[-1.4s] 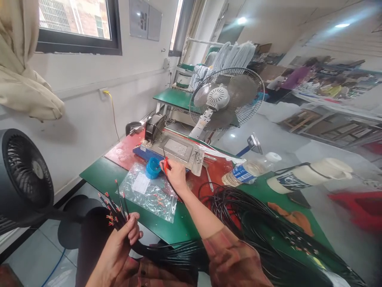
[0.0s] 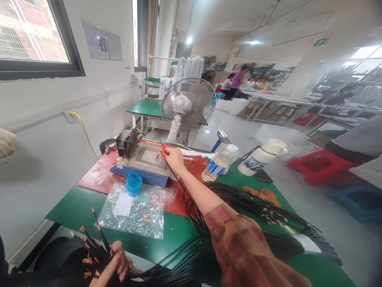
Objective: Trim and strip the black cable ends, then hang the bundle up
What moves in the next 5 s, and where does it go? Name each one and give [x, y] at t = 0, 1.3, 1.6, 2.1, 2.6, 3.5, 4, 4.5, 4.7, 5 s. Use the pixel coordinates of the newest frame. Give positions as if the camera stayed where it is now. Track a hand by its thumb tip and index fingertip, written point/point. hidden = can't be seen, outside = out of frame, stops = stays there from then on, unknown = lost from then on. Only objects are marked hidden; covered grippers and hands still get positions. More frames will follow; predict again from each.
red-handled scissors: [164, 150] [162, 151] [163, 151] [162, 151] [162, 152] [162, 153] [159, 158] [149, 178] [143, 184] [163, 192]
bundle of black cables: [188, 263] [190, 260] [189, 261] [189, 263] [189, 264] [192, 264] [191, 264] [182, 272] [181, 276] [176, 278]
single black cable: [182, 187] [179, 184] [179, 184] [178, 185] [178, 185] [175, 188] [169, 193] [159, 213] [155, 219] [172, 219]
left hand: [129, 233]/[131, 240] [127, 242]/[123, 250] [126, 246]/[123, 251] [129, 237]/[127, 247] [126, 241]/[125, 248] [123, 240]/[125, 249] [122, 252]/[121, 252] [123, 258]/[128, 252] [124, 259]/[128, 254] [121, 260]/[127, 245]
right hand: [168, 153]/[170, 157] [167, 155]/[169, 159] [167, 154]/[168, 157] [167, 155]/[168, 158] [167, 155]/[167, 158] [167, 155]/[169, 160] [165, 158]/[170, 163] [150, 178]/[152, 183] [147, 183]/[151, 190] [161, 183]/[160, 184]

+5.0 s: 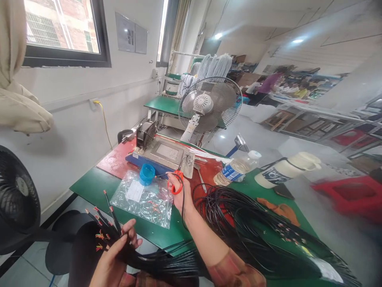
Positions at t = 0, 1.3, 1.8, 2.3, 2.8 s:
red-handled scissors: [176, 183] [219, 200] [168, 236] [165, 239] [161, 246]
bundle of black cables: [182, 259] [200, 249] [224, 249] [214, 259] [211, 259]
single black cable: [183, 209] [226, 231] [157, 213] [138, 259] [137, 259]
left hand: [134, 233]/[140, 222] [145, 228]/[137, 231] [158, 220]/[161, 221] [149, 222]/[149, 219] [147, 225]/[148, 220]
right hand: [176, 174]/[174, 176] [221, 197]/[217, 195] [170, 233]/[164, 228] [161, 240]/[160, 239] [162, 239]/[157, 259]

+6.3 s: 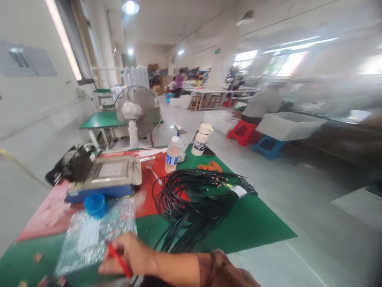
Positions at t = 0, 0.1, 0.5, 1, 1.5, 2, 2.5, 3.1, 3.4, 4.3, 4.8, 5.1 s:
red-handled scissors: [118, 258] [120, 255] [127, 286] [128, 284] [113, 283] [115, 283] outside [122, 275] [112, 255] [105, 270] [104, 269] [104, 273]
bundle of black cables: hidden hidden [174, 254] [172, 256] [174, 259] [172, 261] [173, 256] [175, 253] [177, 251] [172, 256] stops
right hand: [111, 270]/[125, 266] [113, 274]/[128, 266] [128, 286]/[141, 275] [121, 285]/[136, 277] [110, 274]/[118, 278] outside/[117, 279] outside/[138, 278] [117, 274]/[137, 265] [107, 252]/[119, 262] [99, 269]/[111, 278] [98, 267]/[114, 272] [101, 264]/[113, 278]

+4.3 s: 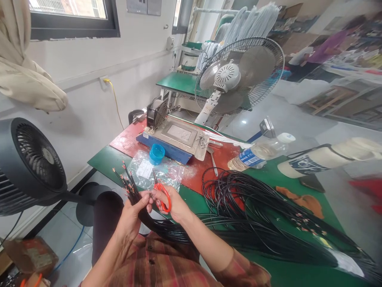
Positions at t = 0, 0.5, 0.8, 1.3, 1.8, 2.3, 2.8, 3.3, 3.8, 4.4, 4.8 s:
bundle of black cables: [221, 230] [223, 231] [223, 231] [220, 231] [230, 231] [226, 231] [225, 231] [222, 232] stops
right hand: [159, 190]/[161, 200] [159, 189]/[164, 199] [162, 188]/[163, 201] [158, 196]/[159, 205] [160, 195]/[165, 199] [162, 195]/[165, 198] [163, 196]/[166, 201] [158, 202]/[163, 205] [161, 198]/[165, 206] stops

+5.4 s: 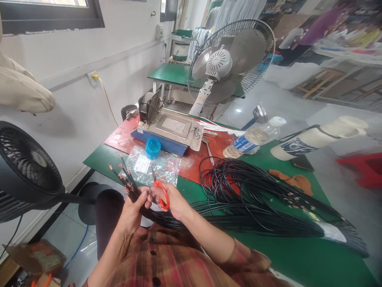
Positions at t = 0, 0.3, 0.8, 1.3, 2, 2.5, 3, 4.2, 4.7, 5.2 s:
red-handled scissors: [160, 191] [164, 192] [151, 208] [154, 195] [156, 206] [171, 157] [163, 144] [190, 115] [183, 117] [182, 117]
bundle of black cables: [218, 217] [216, 217] [220, 221] [216, 220] [217, 221] [193, 225] [194, 224] [196, 217] stops
single black cable: hidden hidden hidden [147, 208] [147, 209] [179, 182] [177, 168] [204, 147] [199, 149] [197, 149]
left hand: [155, 191]/[157, 198] [155, 191]/[156, 190] [151, 191]/[151, 191] [152, 191]/[155, 188] [151, 189]/[152, 190] [146, 190]/[154, 190] [147, 196]/[153, 197] [150, 196]/[155, 194] unknown
right hand: [158, 187]/[162, 195] [160, 191]/[163, 193] [158, 203]/[152, 203] [159, 191]/[156, 195] [161, 201]/[155, 197] [167, 158]/[167, 157] [164, 143]/[166, 146] [193, 115]/[194, 117] [186, 118]/[189, 124] [185, 119]/[188, 124]

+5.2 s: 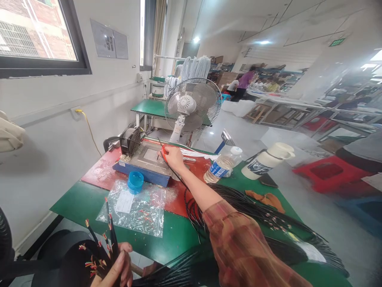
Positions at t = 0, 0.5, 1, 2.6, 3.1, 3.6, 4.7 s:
red-handled scissors: [164, 150] [163, 149] [163, 150] [164, 152] [165, 153] hidden [144, 265]
bundle of black cables: [188, 269] [187, 268] [188, 268] [190, 270] [192, 269] [182, 279] [202, 273]
single black cable: [180, 180] [181, 181] [181, 181] [181, 187] [181, 189] hidden hidden
left hand: [128, 252]/[134, 247] [124, 251]/[135, 251] [120, 251]/[138, 250] [119, 249]/[136, 249] [120, 252]/[137, 252] [123, 251]/[131, 254] [131, 239]/[133, 229]

